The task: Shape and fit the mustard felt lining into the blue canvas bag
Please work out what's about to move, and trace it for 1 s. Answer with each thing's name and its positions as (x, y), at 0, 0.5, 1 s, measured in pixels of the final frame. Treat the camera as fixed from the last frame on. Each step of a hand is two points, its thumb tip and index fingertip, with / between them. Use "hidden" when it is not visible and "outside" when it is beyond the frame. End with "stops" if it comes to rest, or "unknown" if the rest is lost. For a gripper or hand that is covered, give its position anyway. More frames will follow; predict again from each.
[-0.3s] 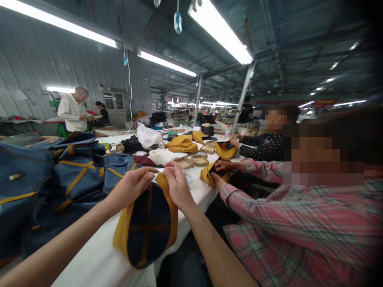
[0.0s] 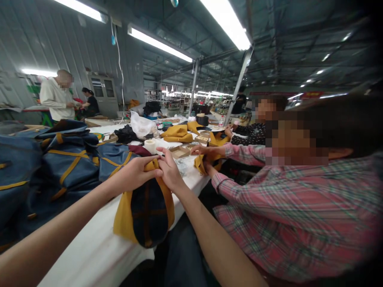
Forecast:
left hand: (163, 172)/(162, 163) (161, 157)/(150, 170) (172, 160)/(163, 166)
right hand: (158, 161)/(156, 150) (168, 185)/(172, 195) (164, 187)/(168, 196)

